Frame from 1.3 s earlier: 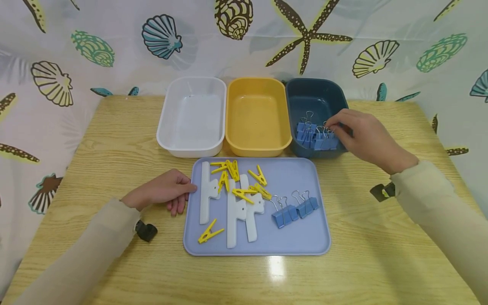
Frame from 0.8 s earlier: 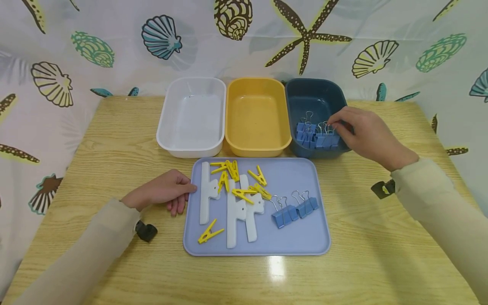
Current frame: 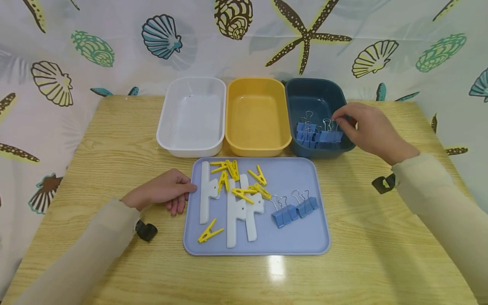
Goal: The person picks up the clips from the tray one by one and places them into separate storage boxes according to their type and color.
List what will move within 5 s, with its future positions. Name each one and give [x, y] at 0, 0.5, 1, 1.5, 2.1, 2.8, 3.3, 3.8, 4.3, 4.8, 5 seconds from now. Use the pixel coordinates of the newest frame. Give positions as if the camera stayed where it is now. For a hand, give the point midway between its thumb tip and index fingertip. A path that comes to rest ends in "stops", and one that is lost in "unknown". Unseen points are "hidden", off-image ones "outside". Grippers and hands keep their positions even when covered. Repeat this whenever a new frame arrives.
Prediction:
blue binder clip: [331, 136] [333, 130] [334, 126] [335, 121] [333, 117] [331, 112] [330, 117] [327, 125] stops
right hand: [333, 122] [335, 118] [336, 114] [337, 110] [336, 106] [334, 103] [334, 107] [330, 113] stops

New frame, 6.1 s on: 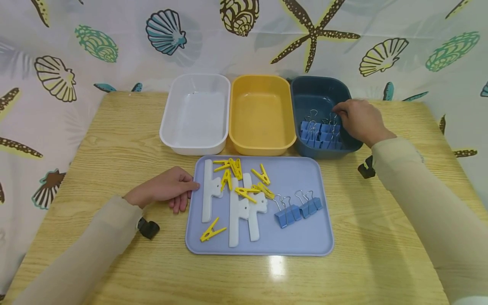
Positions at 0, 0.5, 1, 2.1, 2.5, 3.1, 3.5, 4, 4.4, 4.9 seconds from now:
right hand: [334, 114] [335, 112] [334, 115] [330, 132] [323, 152] [310, 177] [309, 187] [307, 192] stops

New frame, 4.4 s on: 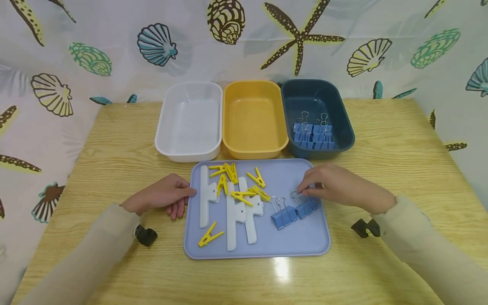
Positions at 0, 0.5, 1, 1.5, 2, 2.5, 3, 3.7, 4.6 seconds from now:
blue binder clip: [307, 207] [306, 207] [306, 206] [307, 204] [311, 200] [310, 197] [308, 195] [308, 192] [307, 184]
right hand: [299, 193] [299, 193] [300, 193] [301, 190] [305, 187] [304, 185] [302, 182] [304, 179] [306, 175]

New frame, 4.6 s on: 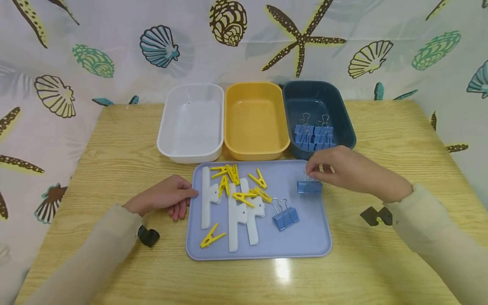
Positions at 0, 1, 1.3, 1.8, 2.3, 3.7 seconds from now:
blue binder clip: [309, 186] [314, 180] [317, 177] [318, 173] [321, 167] [326, 148]
right hand: [308, 176] [314, 170] [317, 167] [320, 161] [323, 155] [328, 137]

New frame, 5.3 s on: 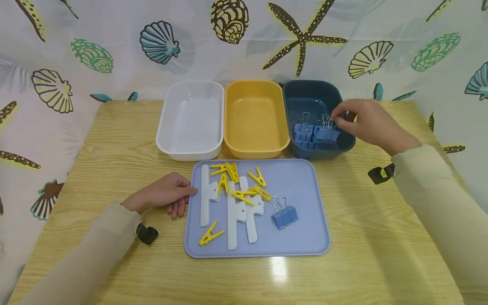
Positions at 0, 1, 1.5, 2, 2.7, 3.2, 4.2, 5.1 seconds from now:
blue binder clip: [328, 133] [331, 123] [330, 119] [327, 115] [326, 108] [325, 108] [323, 119] [324, 121]
right hand: [331, 122] [334, 114] [334, 110] [331, 106] [332, 100] [330, 100] [327, 111] [327, 111]

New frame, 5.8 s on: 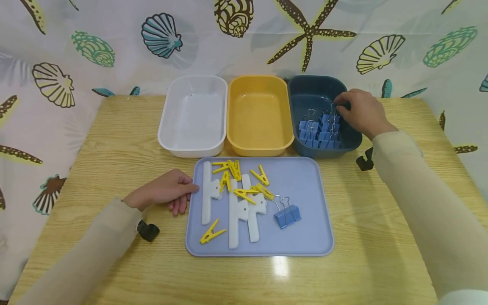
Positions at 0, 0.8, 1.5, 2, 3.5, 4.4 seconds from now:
right hand: [335, 107] [336, 113] [332, 118] [333, 131] [315, 153] [303, 164]

